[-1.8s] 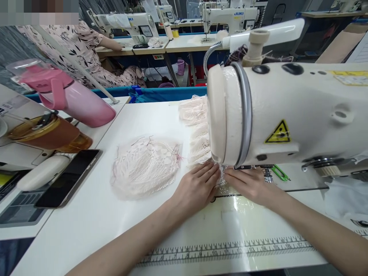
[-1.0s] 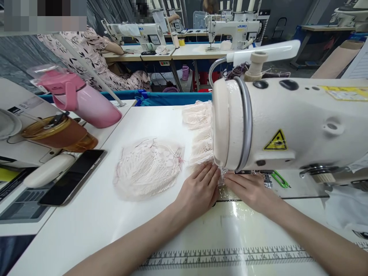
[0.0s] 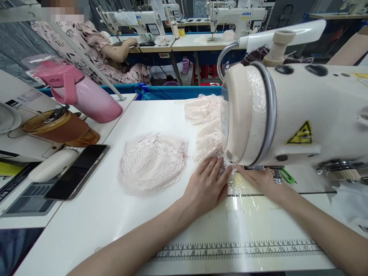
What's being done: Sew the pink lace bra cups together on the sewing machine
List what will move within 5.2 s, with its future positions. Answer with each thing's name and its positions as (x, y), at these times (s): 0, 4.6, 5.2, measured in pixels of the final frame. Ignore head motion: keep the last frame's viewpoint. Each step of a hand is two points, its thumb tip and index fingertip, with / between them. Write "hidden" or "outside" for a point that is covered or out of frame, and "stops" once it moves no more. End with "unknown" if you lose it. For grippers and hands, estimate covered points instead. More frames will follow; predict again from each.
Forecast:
pink lace bra cup: (154, 163) (227, 188) (220, 183)
left hand: (228, 183)/(230, 168) (235, 183)/(233, 171) (218, 237)/(222, 219)

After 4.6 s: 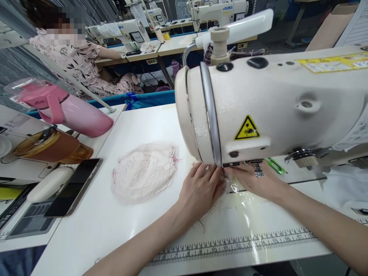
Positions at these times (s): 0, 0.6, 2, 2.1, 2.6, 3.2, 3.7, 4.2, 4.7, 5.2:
pink lace bra cup: (216, 188) (210, 183) (212, 179) (212, 179) (212, 177) (208, 171) (204, 167) (204, 163) (205, 162) (205, 159)
left hand: (224, 181)/(222, 170) (208, 237)/(213, 219) (211, 187)/(224, 172) (211, 187)/(224, 171) (216, 189)/(225, 170) (214, 184)/(225, 172) (207, 182)/(219, 171) (216, 186)/(219, 170) (217, 186)/(219, 169) (219, 186)/(222, 169)

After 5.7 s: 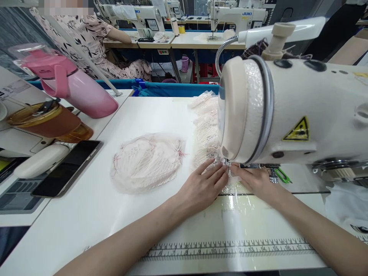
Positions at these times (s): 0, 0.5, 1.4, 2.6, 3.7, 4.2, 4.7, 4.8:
pink lace bra cup: (213, 156) (212, 156) (212, 161) (214, 165) (210, 158) (209, 155) (209, 151) (208, 151)
left hand: (223, 182)/(227, 175) (219, 179)/(223, 175) (223, 189)/(224, 184) (224, 188)/(227, 168) (223, 183)/(226, 179) (219, 175)/(220, 175) (219, 175)/(223, 169) (220, 177)/(225, 169)
right hand: (245, 175)/(230, 173) (237, 176)/(229, 172) unknown

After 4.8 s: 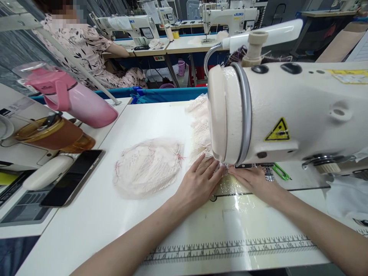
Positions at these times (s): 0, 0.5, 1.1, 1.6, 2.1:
pink lace bra cup: (206, 153) (206, 149) (205, 147) stops
right hand: (238, 170)/(227, 175) (241, 171)/(231, 164) (235, 179)/(226, 169) (233, 180)/(225, 167) (232, 179)/(226, 164)

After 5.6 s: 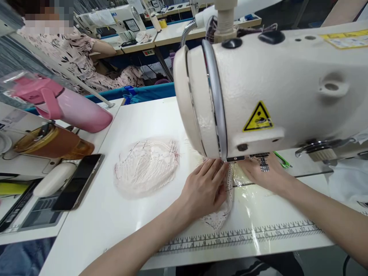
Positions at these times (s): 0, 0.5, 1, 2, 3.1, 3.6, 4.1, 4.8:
pink lace bra cup: (216, 195) (216, 195) (216, 192) (207, 174) (209, 176) (211, 170) stops
left hand: (223, 185)/(229, 163) (222, 184)/(229, 163) (224, 182)/(228, 162) (202, 198)/(201, 203) (227, 210)/(219, 194) (223, 183)/(217, 195) (219, 188)/(226, 185) (223, 191)/(228, 179)

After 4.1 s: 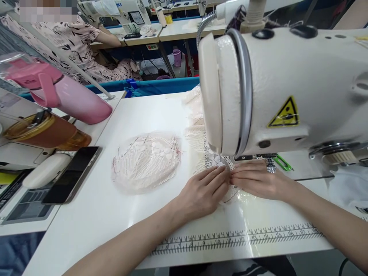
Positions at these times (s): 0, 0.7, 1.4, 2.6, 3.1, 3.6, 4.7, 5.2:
pink lace bra cup: (213, 167) (214, 167) (211, 165) (212, 161) (211, 158) (207, 153) stops
left hand: (222, 187)/(229, 185) (225, 190)/(231, 179) (228, 190)/(226, 179) (216, 177)/(224, 165) (220, 177)/(230, 163) (223, 178)/(228, 172) (215, 175)/(227, 164) (219, 179)/(226, 164)
right hand: (240, 183)/(231, 184) (241, 181)/(230, 181) (239, 179)/(230, 180) (239, 171)/(228, 171) (240, 167)/(233, 169) (240, 169)/(228, 167) (235, 173)/(226, 175) (239, 170)/(229, 171)

